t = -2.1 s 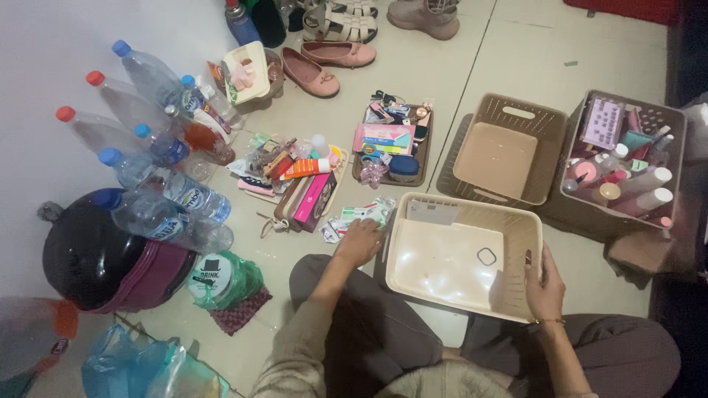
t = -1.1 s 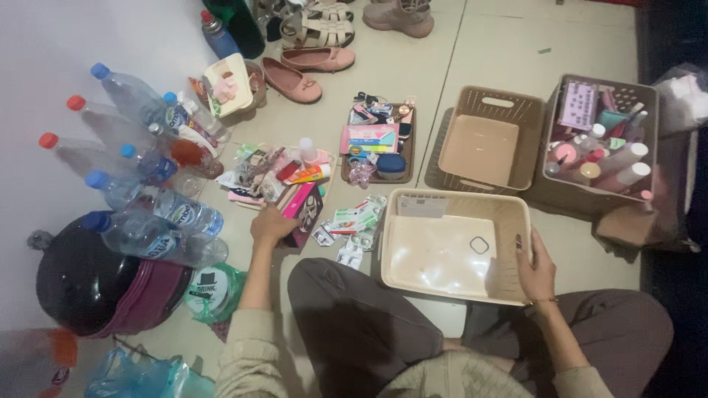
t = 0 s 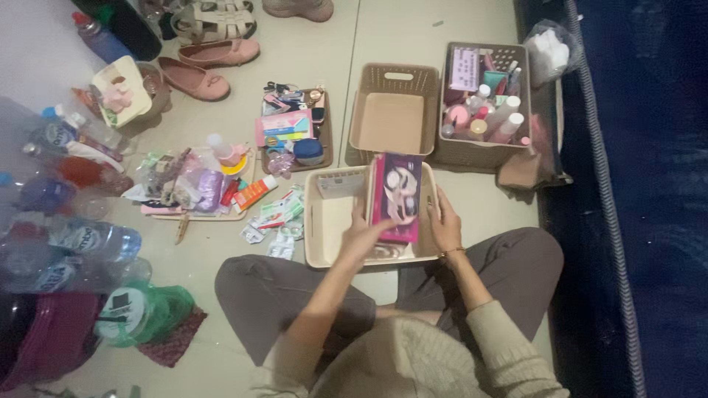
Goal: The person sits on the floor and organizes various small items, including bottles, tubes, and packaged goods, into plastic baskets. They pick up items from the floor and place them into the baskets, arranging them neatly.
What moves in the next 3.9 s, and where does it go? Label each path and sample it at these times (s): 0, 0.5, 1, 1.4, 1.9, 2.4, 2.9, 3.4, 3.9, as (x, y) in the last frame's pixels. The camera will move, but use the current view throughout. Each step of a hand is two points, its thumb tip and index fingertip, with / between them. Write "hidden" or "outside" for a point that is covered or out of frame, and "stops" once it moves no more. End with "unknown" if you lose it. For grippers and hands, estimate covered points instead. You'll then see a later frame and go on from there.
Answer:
pink box bundled with flat brown and beige items: (395, 199) (417, 213) (417, 216) (416, 216) (417, 213) (419, 214) (419, 214) (421, 215) (413, 208)
left hand: (395, 222)/(367, 205) (423, 238)/(396, 210) (407, 224)/(403, 210) (407, 231)/(398, 211) (418, 237)/(407, 202) (425, 256)/(402, 186) (429, 256)/(400, 189) (433, 253)/(403, 190) (274, 186)/(262, 172)
right hand: (431, 207)/(438, 186) (423, 211)/(434, 187) (422, 223)/(435, 192) (421, 221)/(437, 195) (429, 208)/(435, 204) (429, 211)/(437, 204) (430, 210)/(438, 207) (431, 210)/(445, 202) (516, 218)/(514, 199)

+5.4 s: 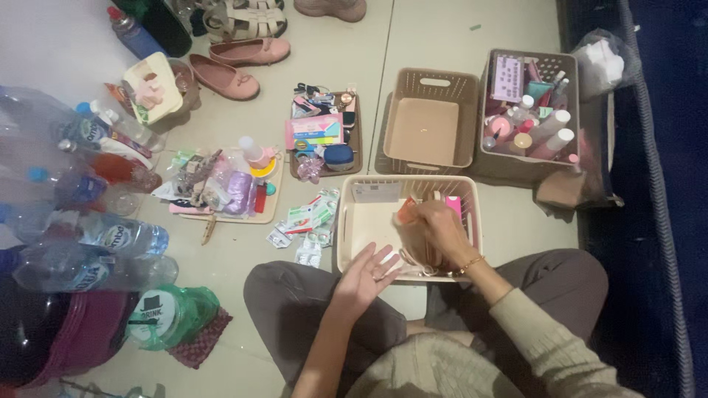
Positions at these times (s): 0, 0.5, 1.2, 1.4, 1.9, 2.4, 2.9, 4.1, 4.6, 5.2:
orange tube with white cap: (407, 212) (413, 205) (417, 201) stops
small pink bottle with white cap: (252, 151) (251, 158) (309, 141) (388, 205) (407, 215) (409, 211) (398, 214) (398, 214) (400, 212) (407, 208)
round jar with yellow lid: (262, 167) (262, 167) (262, 167) (262, 167) (262, 167) (262, 167) (262, 167) (261, 172) (296, 136) (385, 217)
left hand: (367, 252)/(376, 245) (266, 177)/(249, 168) (304, 162)/(295, 141) (377, 210)/(381, 192) (394, 213)/(407, 202) (399, 216)/(409, 192) (367, 206)/(362, 184) (266, 193)/(255, 160) (304, 166)/(286, 125) (375, 235)/(382, 213)
right hand: (419, 219)/(409, 209) (422, 217)/(414, 201) (432, 226)/(442, 191) (449, 238)/(464, 207) (467, 267)/(484, 240) (464, 267)/(480, 239) (461, 268)/(476, 241) (444, 257)/(453, 235) (404, 226)/(407, 201) (412, 219)/(414, 196)

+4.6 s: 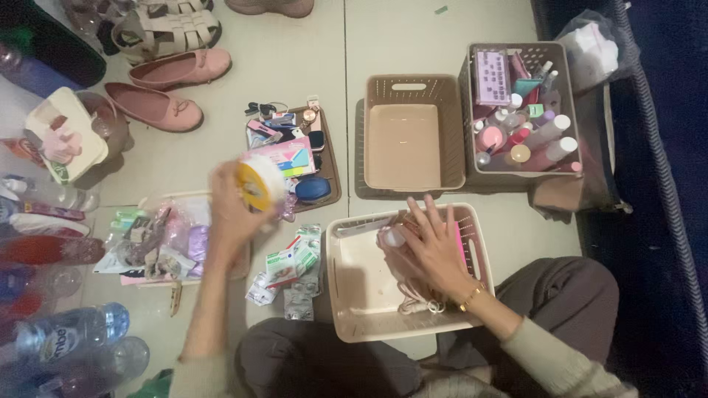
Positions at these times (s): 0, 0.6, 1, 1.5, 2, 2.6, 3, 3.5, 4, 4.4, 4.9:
small pink bottle with white cap: (392, 238) (401, 237) (397, 251) (358, 243) stops
round jar with yellow lid: (258, 185) (377, 251) (363, 244) (362, 251) stops
purple item in clear wrapper: (198, 248) (198, 248) (198, 248) (198, 248) (198, 248) (198, 248) (201, 234) (210, 225) (425, 281) (413, 298) (430, 276)
left hand: (274, 210)/(241, 163) (366, 260)/(371, 236) (372, 274)/(372, 268) (371, 277)/(369, 280) (388, 290)/(374, 281) (228, 252)/(210, 241) (222, 236)/(198, 224) (227, 236)/(196, 235) (413, 275)/(390, 252) (412, 308)/(402, 262) (410, 282)/(405, 266)
right hand: (400, 254)/(399, 227) (409, 251)/(408, 225) (410, 264)/(403, 242) (366, 248)/(357, 233) (354, 246)/(350, 223) (382, 308)/(381, 272) (417, 339)/(416, 305) (441, 319)/(438, 298) (456, 302)/(415, 259) (411, 293)/(393, 269) (444, 279)/(434, 262)

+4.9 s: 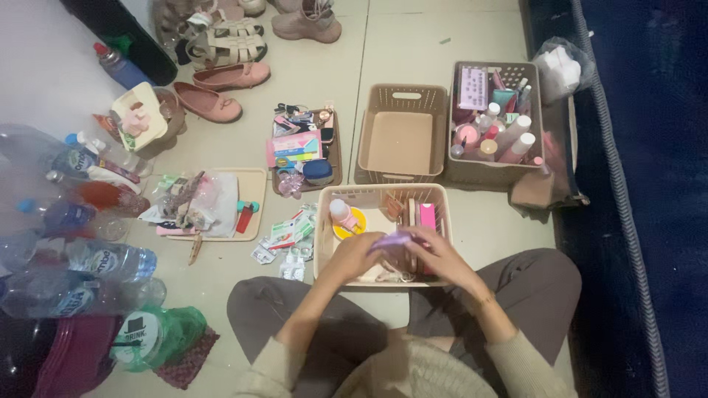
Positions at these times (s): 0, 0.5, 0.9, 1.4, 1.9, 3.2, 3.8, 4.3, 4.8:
purple item in clear wrapper: (395, 240) (381, 226) (397, 234) (398, 238) (395, 243) stops
pink item in clear plastic bag: (205, 195) (205, 195) (205, 195) (205, 195) (205, 195) (365, 219) (390, 283) (383, 243) (385, 239)
mauve patterned strap: (185, 193) (185, 193) (185, 193) (185, 193) (185, 193) hidden (349, 292) (321, 294) (325, 293)
left hand: (382, 252)/(381, 241) (380, 235)/(369, 231) (392, 245)/(385, 241) (399, 247)/(392, 242) (267, 210)/(260, 200) (355, 252)/(335, 214) (353, 297)/(353, 294) (321, 298)/(321, 293) (324, 298)/(324, 294)
right hand: (409, 247)/(404, 236) (451, 256)/(450, 243) (454, 258)/(454, 245) (431, 258)/(432, 242) (433, 259)/(433, 244) (375, 260)/(391, 217) (402, 293)/(420, 254) (389, 234)/(396, 214) (387, 225)/(388, 216)

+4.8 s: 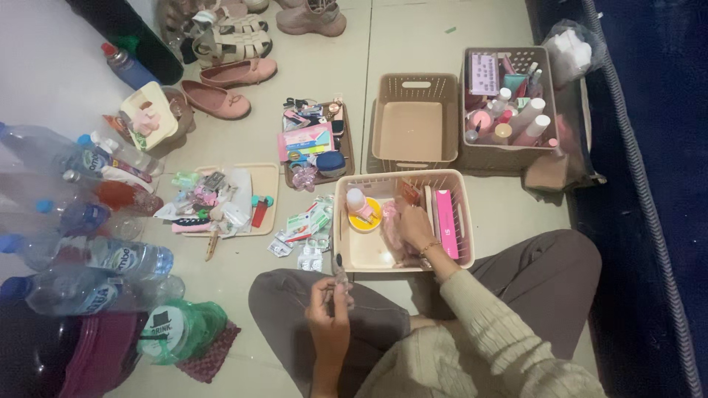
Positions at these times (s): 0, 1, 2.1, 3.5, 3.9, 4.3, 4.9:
mauve patterned strap: (340, 282) (380, 251) (434, 269) (420, 224) (431, 216) (430, 204) (452, 240)
white soft packet: (238, 197) (238, 197) (236, 185) (396, 217) (405, 223) stops
left hand: (340, 287)/(339, 282) (369, 255)/(365, 247) (234, 198)/(230, 205) (402, 230)/(379, 199) (407, 231)/(398, 194) (413, 238)/(413, 205) (340, 221)/(325, 204)
right hand: (395, 214)/(397, 206) (376, 285)/(371, 263) (422, 286)/(414, 281) (410, 239)/(417, 214) (420, 240)/(430, 212) (422, 220)/(427, 193) (449, 242)/(457, 237)

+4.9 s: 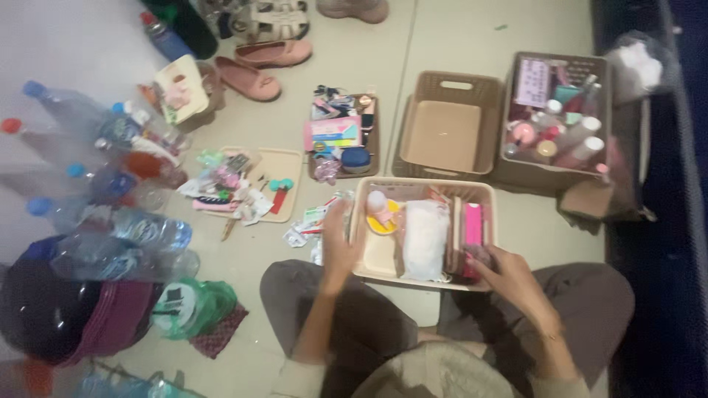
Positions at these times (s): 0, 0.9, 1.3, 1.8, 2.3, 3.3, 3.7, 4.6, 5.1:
mauve patterned strap: (476, 260) (444, 254) (419, 255) (468, 286) (462, 261) (473, 232) (470, 233) (473, 244) (473, 244)
cream strap: (243, 193) (240, 191) (395, 221) (476, 272) (470, 273) (474, 240) (470, 236) (472, 231) (472, 231)
left hand: (361, 224)/(348, 206) (249, 192)/(235, 190) (401, 250)/(395, 227) (467, 331)/(461, 311) (466, 293)/(464, 280) (473, 266)/(458, 239) (470, 270)/(462, 246) (335, 225)/(323, 211) (282, 212)/(272, 197)
right hand: (472, 261)/(481, 256) (445, 251)/(435, 244) (434, 243)/(417, 238) (462, 266)/(453, 265) (476, 240)/(451, 232) (470, 213)/(467, 198) (472, 212)/(468, 203) (470, 234)/(474, 209) (459, 245)/(465, 221)

